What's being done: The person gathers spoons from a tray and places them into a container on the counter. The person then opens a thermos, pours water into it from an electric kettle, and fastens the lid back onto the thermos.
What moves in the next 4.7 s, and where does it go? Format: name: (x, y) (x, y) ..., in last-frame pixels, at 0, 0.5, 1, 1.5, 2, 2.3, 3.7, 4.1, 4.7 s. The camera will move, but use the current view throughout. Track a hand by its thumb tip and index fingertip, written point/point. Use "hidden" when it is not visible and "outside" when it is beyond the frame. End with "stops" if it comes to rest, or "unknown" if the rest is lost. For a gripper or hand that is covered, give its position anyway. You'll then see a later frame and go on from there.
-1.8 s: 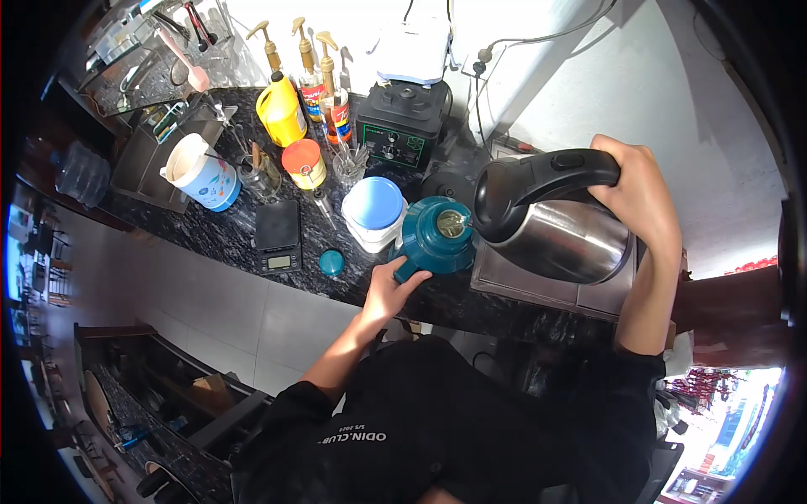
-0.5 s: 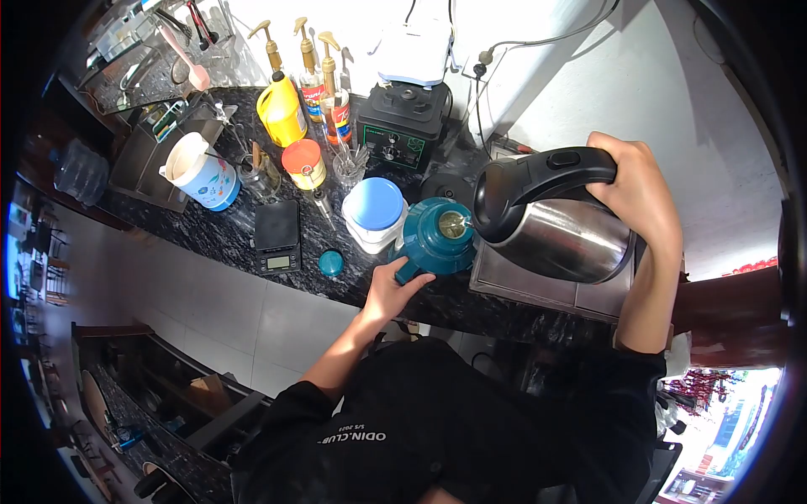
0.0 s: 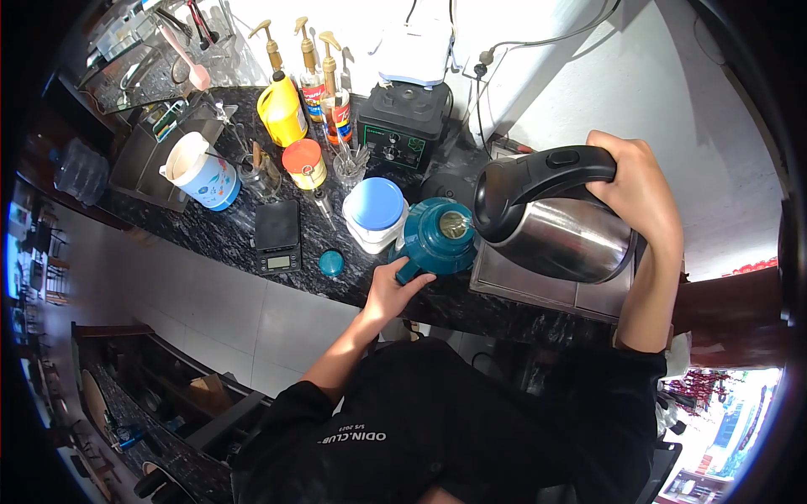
right hand: (595, 175)/(598, 166) (595, 175)/(596, 166) (594, 175)/(597, 168) (594, 175)/(594, 165) (590, 172)/(594, 165) (589, 172)/(592, 163) (584, 165)/(586, 160) (584, 164)/(584, 158) (583, 166)/(579, 156)

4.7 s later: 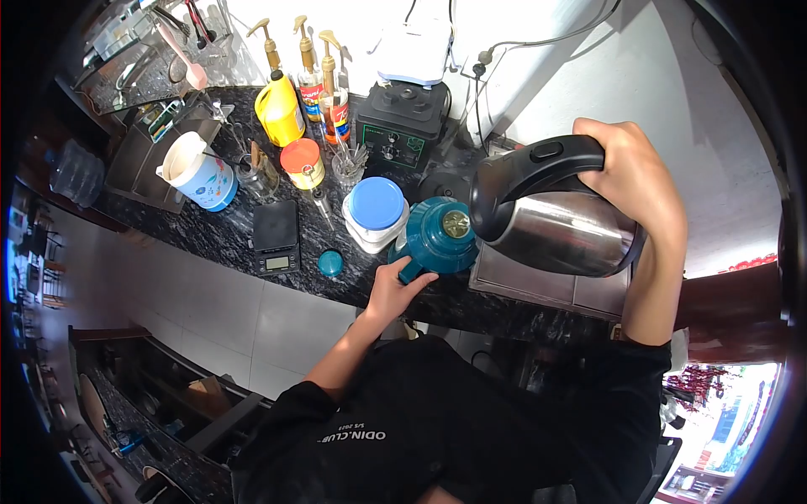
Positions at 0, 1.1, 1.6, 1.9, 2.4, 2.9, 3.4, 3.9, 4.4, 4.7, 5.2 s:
right hand: (585, 166)/(582, 156) (586, 164)/(578, 152) (585, 164)/(578, 152) (584, 164)/(580, 152) (581, 161)/(579, 150) (582, 161)/(578, 150) (581, 161)/(576, 147) (582, 160)/(576, 148) (580, 158)/(575, 147) (579, 156)/(573, 146) (575, 154)/(567, 145)

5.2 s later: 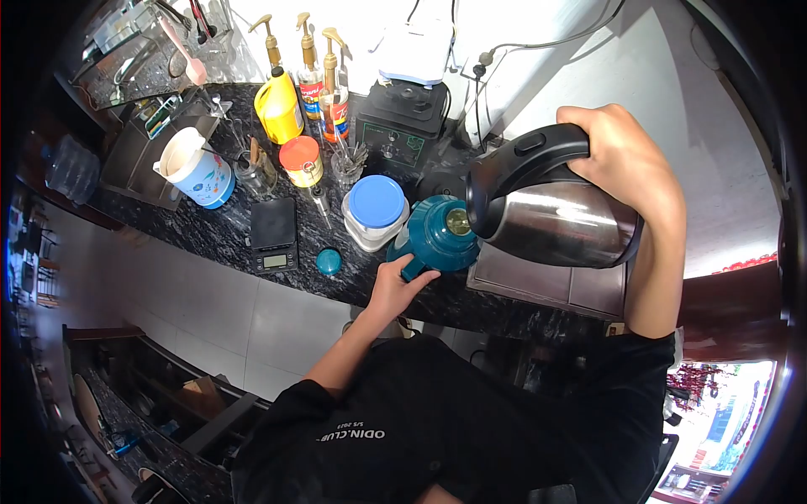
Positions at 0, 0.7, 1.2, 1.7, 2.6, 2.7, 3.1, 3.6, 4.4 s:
right hand: (579, 154)/(572, 146) (576, 152)/(571, 144) (576, 153)/(568, 143) (574, 153)/(562, 139) (568, 150)/(557, 131) (568, 149)/(556, 131) (564, 144)/(554, 132) (564, 144)/(548, 130) (556, 139)/(534, 121)

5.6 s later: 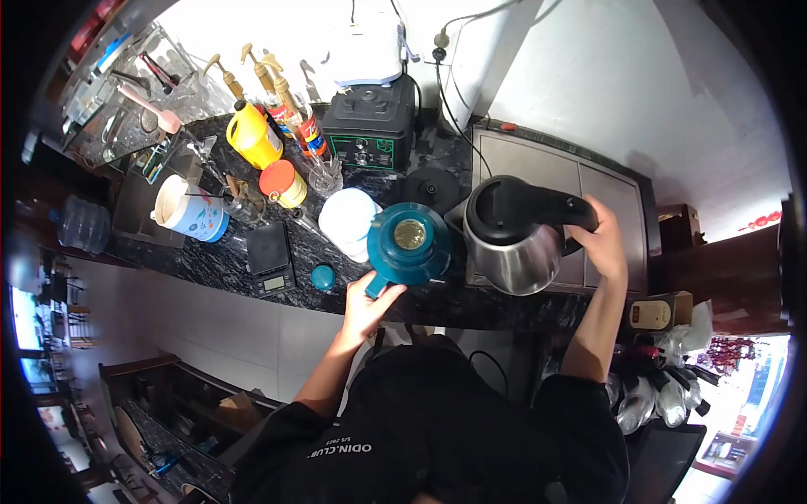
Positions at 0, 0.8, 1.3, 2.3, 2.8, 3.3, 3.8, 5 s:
stainless steel electric kettle with black handle: (516, 233) (454, 164) (443, 175) (437, 166) stops
teal thermos: (410, 244) (397, 249) (394, 251) (408, 251) stops
small round teal thermos lid: (323, 277) (323, 277) (323, 277) (323, 271) (416, 232) (425, 236) stops
left hand: (401, 286)/(386, 292) (397, 286)/(383, 289) (396, 288)/(384, 287) (332, 277)/(312, 260) (434, 252)/(394, 210) (415, 260)/(417, 207) (428, 253)/(406, 208) (428, 259)/(426, 213)
right hand: (568, 227)/(568, 210) (470, 187)/(477, 182) (465, 203)/(473, 195) (494, 264)/(498, 248) (491, 255)/(490, 245) (500, 270)/(499, 266) stops

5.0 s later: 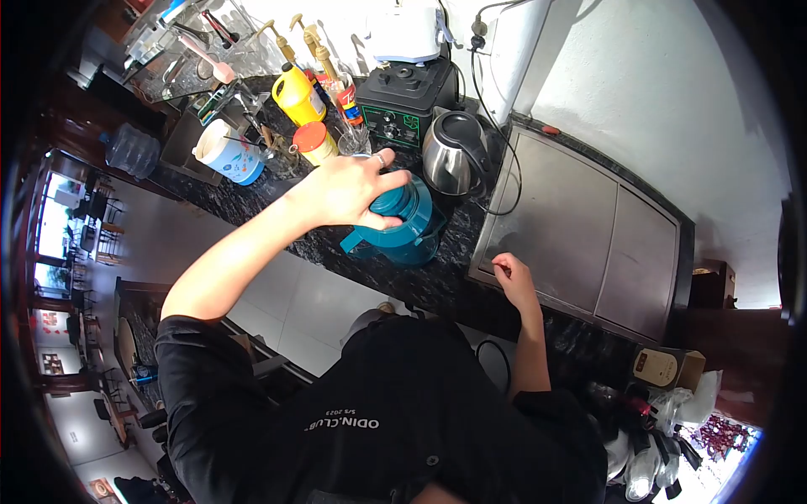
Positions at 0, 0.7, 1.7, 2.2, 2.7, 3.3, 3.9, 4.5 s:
small round teal thermos lid: (392, 198) (391, 198) (376, 203) (369, 198) (377, 190) (366, 194) (400, 200) (376, 224)
left hand: (396, 222)/(403, 177) (389, 228)/(404, 179) (370, 242)/(358, 233) (365, 240)/(354, 228) (366, 240)/(357, 227) (367, 239)/(356, 226) (369, 248)/(355, 239) (369, 255)/(361, 239)
right hand: (495, 268)/(495, 262) (496, 269)/(496, 265) (399, 221)/(371, 187) (389, 219)/(372, 182) (406, 218)/(389, 168) (371, 214)/(361, 182) (440, 203)/(443, 206) (370, 204)/(373, 218)

